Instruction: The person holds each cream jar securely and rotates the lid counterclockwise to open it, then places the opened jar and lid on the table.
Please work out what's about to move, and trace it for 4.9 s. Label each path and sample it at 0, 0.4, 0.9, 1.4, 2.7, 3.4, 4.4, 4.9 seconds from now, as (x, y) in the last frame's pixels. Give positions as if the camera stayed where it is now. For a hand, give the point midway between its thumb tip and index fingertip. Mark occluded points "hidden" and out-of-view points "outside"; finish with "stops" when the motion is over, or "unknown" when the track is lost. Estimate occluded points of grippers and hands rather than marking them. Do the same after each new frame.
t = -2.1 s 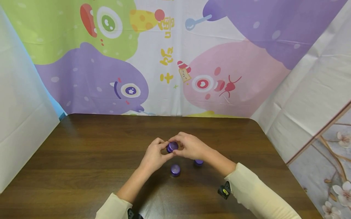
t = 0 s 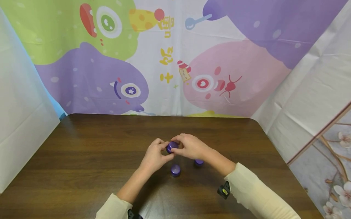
purple cream jar base: (170, 150) (170, 150) (170, 150) (170, 150) (170, 151) (167, 150) (163, 153) (163, 151)
purple jar lid with white liner: (173, 145) (174, 145) (174, 146) (174, 146) (174, 147) (177, 148) (174, 153) (173, 152)
left hand: (170, 146) (171, 147) (171, 147) (171, 147) (171, 148) (168, 150) (163, 153) (164, 150)

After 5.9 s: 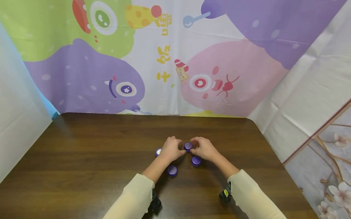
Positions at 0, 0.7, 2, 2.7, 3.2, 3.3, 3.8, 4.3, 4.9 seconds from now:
purple cream jar with lid: (188, 147) (188, 147) (183, 143) (181, 143) stops
right hand: (188, 145) (186, 145) (181, 142) (177, 142) stops

